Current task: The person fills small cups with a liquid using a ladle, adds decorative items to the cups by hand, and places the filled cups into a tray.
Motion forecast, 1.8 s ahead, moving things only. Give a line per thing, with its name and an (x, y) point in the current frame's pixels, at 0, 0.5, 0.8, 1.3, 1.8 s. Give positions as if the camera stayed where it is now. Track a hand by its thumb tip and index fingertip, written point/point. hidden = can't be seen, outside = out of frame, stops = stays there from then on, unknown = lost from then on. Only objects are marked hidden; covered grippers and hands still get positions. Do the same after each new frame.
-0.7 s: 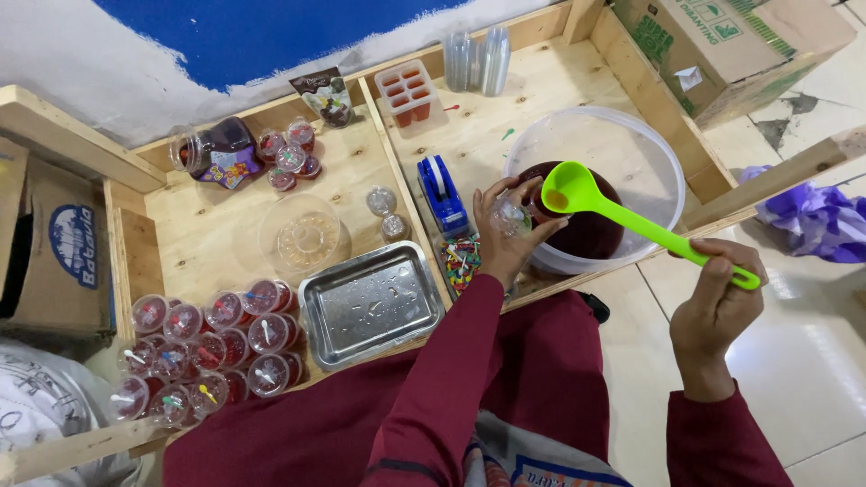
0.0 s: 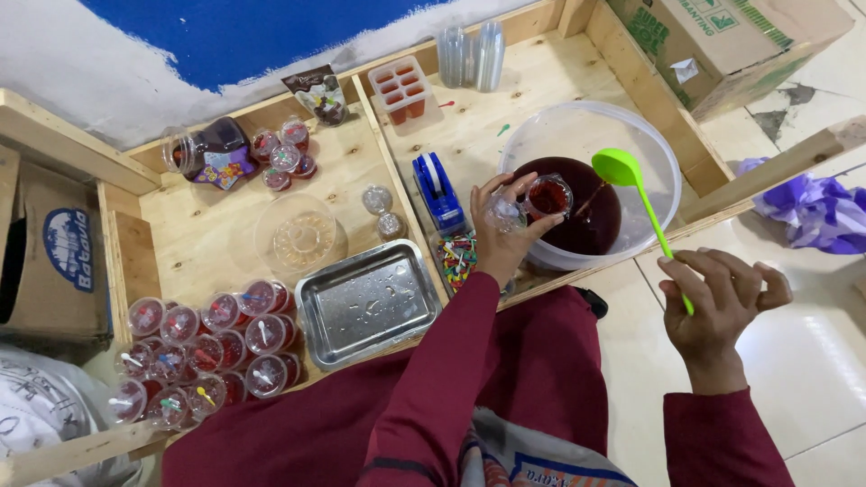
green plastic ladle: (648, 207) (653, 218) (658, 227) (419, 297) (407, 293)
small clear cup with hinged lid: (539, 200) (536, 200) (484, 205) (338, 302) (339, 321)
left hand: (559, 217)/(535, 178) (556, 220)/(534, 177) (505, 223)/(477, 177) (365, 315)/(325, 279) (361, 335)/(332, 299)
right hand: (670, 282)/(666, 265) (740, 253)/(719, 245) (750, 273)/(730, 266) (460, 311)/(456, 304) (432, 320)/(431, 307)

